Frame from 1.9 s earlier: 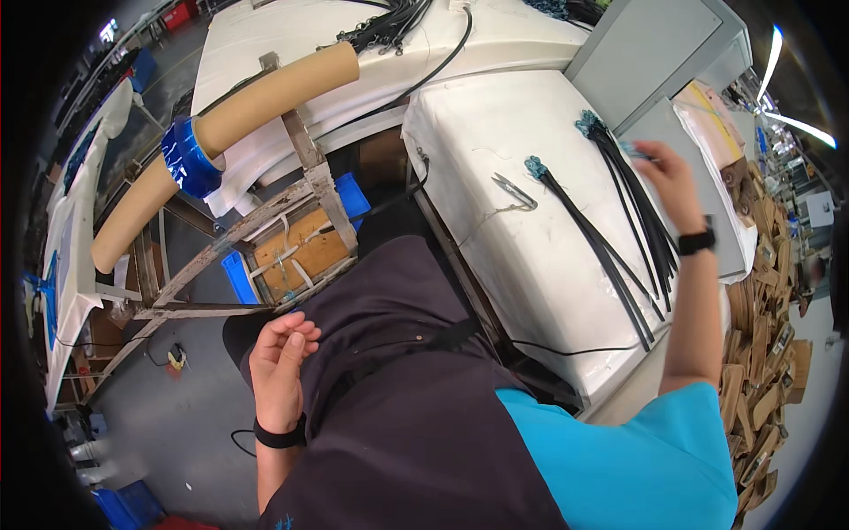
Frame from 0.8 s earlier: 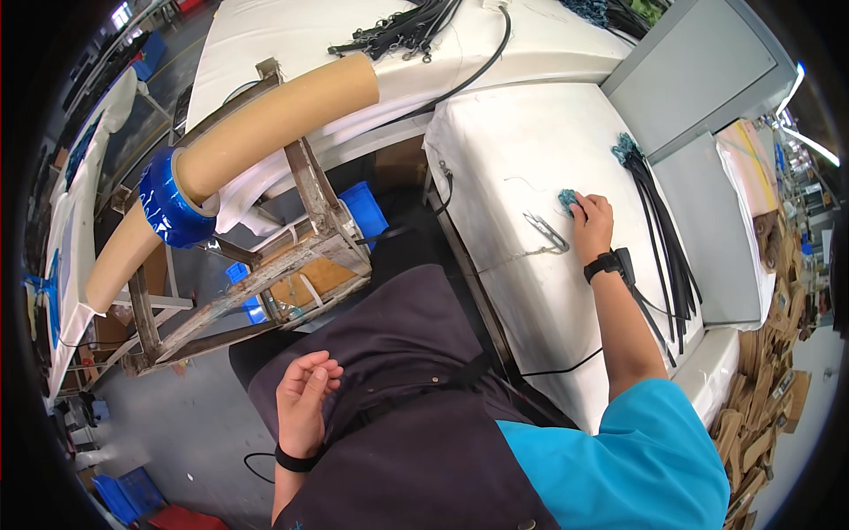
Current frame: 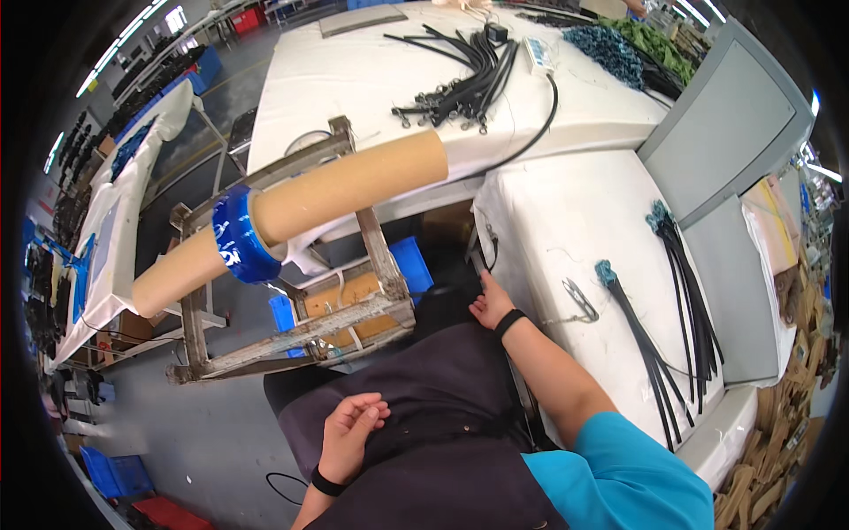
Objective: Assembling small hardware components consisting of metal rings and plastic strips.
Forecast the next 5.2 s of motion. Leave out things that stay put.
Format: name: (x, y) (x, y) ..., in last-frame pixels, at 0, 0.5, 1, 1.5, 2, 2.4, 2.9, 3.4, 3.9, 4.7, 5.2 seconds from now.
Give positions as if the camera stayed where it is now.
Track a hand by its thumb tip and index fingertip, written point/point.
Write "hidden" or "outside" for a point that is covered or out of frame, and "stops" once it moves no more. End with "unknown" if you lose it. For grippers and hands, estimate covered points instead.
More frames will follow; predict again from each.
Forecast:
black strap with metal snap hook: (494, 252) (535, 215) (426, 369) (406, 399) (387, 436) (379, 428) (370, 409) (344, 396) (344, 396) (356, 419) (355, 427)
clear blue-tinted plastic film strip: hidden hidden hidden (293, 328) (293, 328) (293, 328) (293, 328) (312, 379) (306, 397) (308, 394) (315, 388)
left hand: (374, 410)/(377, 397) (373, 407)/(379, 392) (437, 393)/(459, 385) (434, 444)/(433, 430) (365, 432)/(367, 430) (354, 424)/(354, 422) (303, 367)/(288, 347) (338, 408)/(340, 397) (343, 432)/(331, 416) (342, 414)/(333, 405) (340, 401)/(346, 396)
right hand: (483, 269)/(482, 285) (541, 245)/(517, 245) (473, 430)/(465, 434) (390, 417)/(379, 413) (385, 457)/(389, 445) (387, 435)/(373, 414) (370, 424)/(363, 402) (348, 409)/(338, 388) (357, 405)/(341, 390) (365, 426)/(350, 412) (373, 431)/(355, 422)

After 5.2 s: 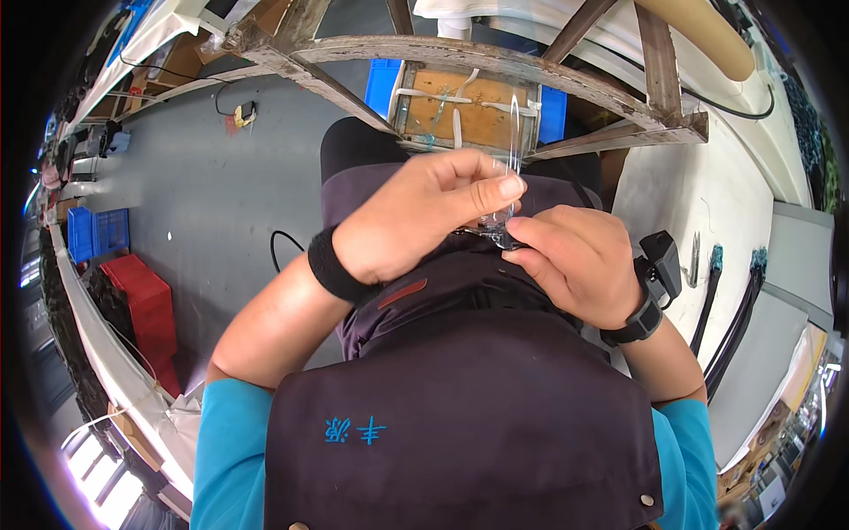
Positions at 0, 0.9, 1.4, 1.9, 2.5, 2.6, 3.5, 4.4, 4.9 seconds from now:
black strap with metal snap hook: (504, 237) (520, 230) (536, 227) (531, 227) (543, 230) (529, 224) (526, 240) (536, 241) (546, 244)
metal thread snips: (695, 260) (695, 260) (695, 260) (695, 260) (695, 260) (695, 260) (560, 202) (699, 243) (695, 259)
clear blue-tinted plastic film strip: (509, 148) (516, 147) (528, 154) (505, 158) (509, 163) (496, 141) (504, 148) (505, 193) (524, 193)
left hand: (509, 190)/(510, 188) (510, 189)/(509, 188) (514, 251)/(524, 211) (504, 226)/(507, 202) (504, 224)/(512, 206) (487, 216)/(494, 201) (496, 237)/(492, 226) (509, 242)/(503, 233) (523, 231)/(527, 222)
right hand: (518, 254)/(521, 230) (528, 254)/(541, 224) (543, 211)/(561, 234) (532, 237)/(541, 212) (552, 203)/(539, 253) (564, 185)/(526, 214) (588, 188)/(571, 214) (701, 239)/(702, 242) (538, 255)/(549, 225)

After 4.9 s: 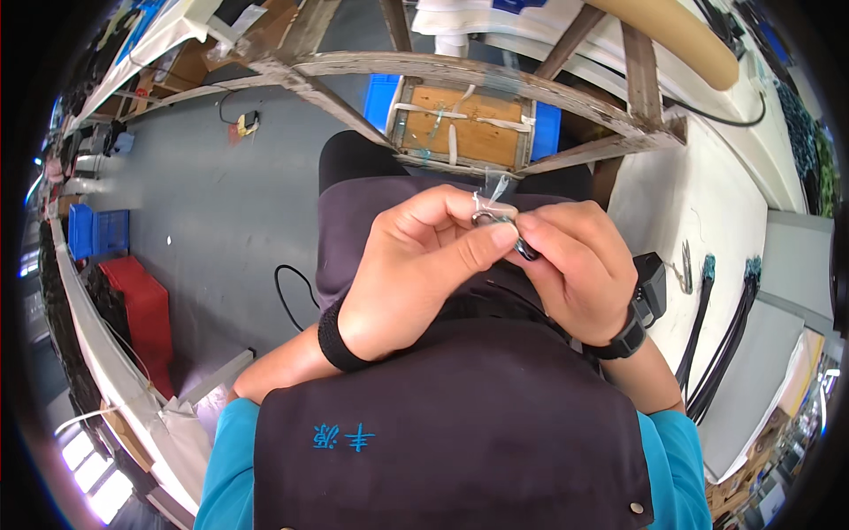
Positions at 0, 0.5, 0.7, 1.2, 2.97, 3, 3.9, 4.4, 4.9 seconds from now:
black strap with metal snap hook: (523, 245) (514, 262) (514, 278) (518, 270) (773, 359) (759, 341) (703, 268) hidden hidden
clear blue-tinted plastic film strip: (494, 193) (485, 224) (490, 244) hidden hidden hidden hidden hidden hidden
left hand: (499, 232)/(503, 224) (498, 283)/(489, 239) (499, 298)/(494, 250) (505, 299)/(502, 268) (481, 223)/(497, 194) (489, 227)/(504, 198) (480, 214)/(485, 196) (478, 215)/(481, 199) (458, 216)/(465, 198)
right hand: (518, 258)/(524, 227) (535, 255)/(522, 286) (532, 263)/(522, 300) (530, 272)/(513, 309) (768, 361)/(775, 358) (756, 348)/(762, 344) (697, 272)/(715, 266) (724, 228)/(735, 219) (707, 74)/(711, 64)

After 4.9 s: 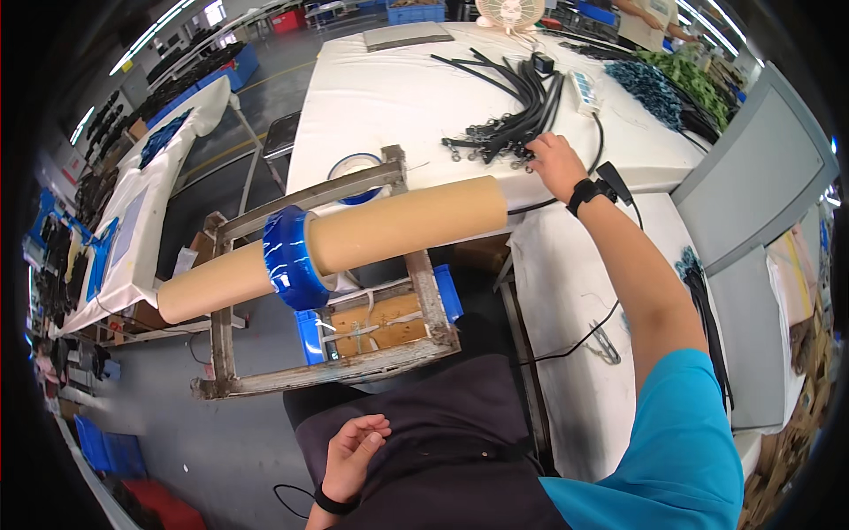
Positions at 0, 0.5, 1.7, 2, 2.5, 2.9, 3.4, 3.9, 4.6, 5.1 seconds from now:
black strap with metal snap hook: (544, 132) (624, 98) (398, 476) (393, 475) (407, 472) (404, 475) (401, 474) (401, 475) (406, 477) (411, 469)
left hand: (377, 435)/(379, 418) (378, 432)/(379, 414) (367, 472)/(362, 472) (362, 466)/(360, 471) (363, 466)/(362, 473) (370, 469)/(367, 475) (371, 468)/(369, 476) (375, 472)/(372, 476) (380, 473)/(377, 477) (377, 464)/(377, 475)
right hand: (533, 163)/(531, 149) (665, 76)/(653, 73) (417, 488)/(408, 462) (389, 481)/(378, 459) (442, 482)/(434, 464) (402, 481)/(397, 463) (419, 487)/(401, 476) (405, 488)/(418, 483) (430, 487)/(407, 467) (414, 481)/(405, 461)

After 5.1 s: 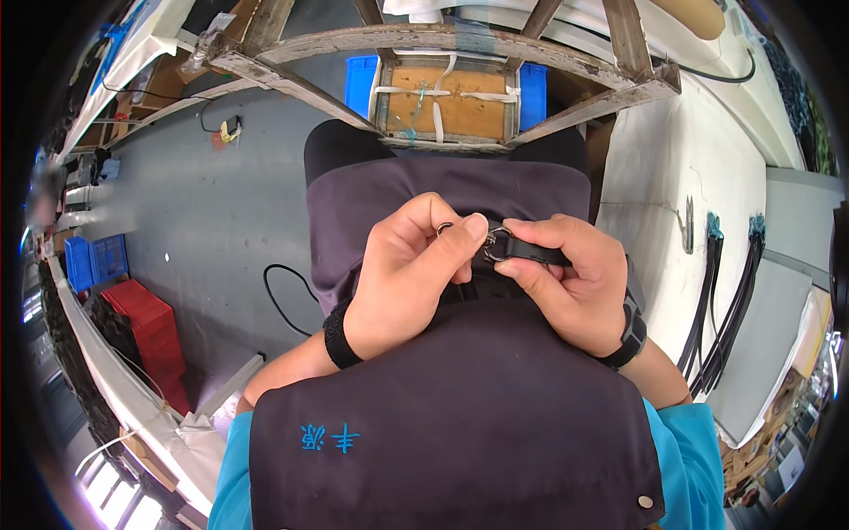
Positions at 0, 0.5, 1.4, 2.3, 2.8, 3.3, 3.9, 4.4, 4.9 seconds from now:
black strap with metal snap hook: (517, 248) (538, 199) (489, 177) (483, 192) (497, 221) (496, 226) (498, 209) (521, 222) (528, 209)
clear blue-tinted plastic film strip: (474, 37) (474, 37) (457, 174) (456, 151) (472, 156) (482, 139) (486, 152) (506, 142) (492, 146)
left hand: (472, 221)/(461, 244) (429, 148)/(447, 130) (462, 217)/(455, 196) (438, 214)/(437, 204) (474, 198)/(460, 182) (491, 179)/(495, 177) (480, 199)/(486, 181) (506, 170)/(512, 165) (494, 216)/(503, 165)
right hand: (504, 271)/(508, 234) (531, 220)/(536, 184) (491, 198)/(488, 157) (491, 213)/(486, 174) (496, 237)/(496, 203) (499, 249)/(505, 219) (504, 220)/(512, 214) (522, 240)/(533, 211) (518, 224)/(528, 196)

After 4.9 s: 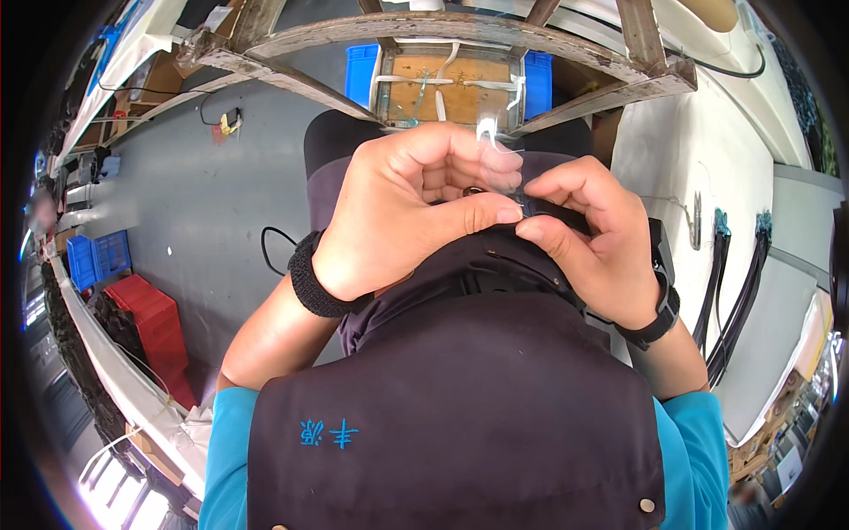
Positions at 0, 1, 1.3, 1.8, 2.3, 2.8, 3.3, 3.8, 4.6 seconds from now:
black strap with metal snap hook: (533, 207) (522, 217) (521, 222) (519, 226) (518, 220) (517, 218) (523, 208) (524, 217) (539, 222)
clear blue-tinted plastic film strip: (496, 143) (487, 134) (484, 133) (481, 125) (480, 128) (482, 127) (502, 156) (502, 153) (509, 152)
left hand: (498, 215)/(507, 161) (488, 199)/(490, 158) (486, 204)/(489, 162) (480, 199)/(483, 157) (484, 198)/(484, 159) (487, 191)/(489, 162) (495, 177)/(500, 173) (502, 246)/(503, 189) (492, 148)/(506, 153)
right hand: (523, 222)/(533, 193) (527, 230)/(529, 201) (550, 203)/(545, 212) (517, 250)/(520, 211) (585, 206)/(569, 210) (512, 245)/(526, 209) (534, 209)/(544, 221) (537, 189)/(544, 222) (549, 220)/(552, 227)

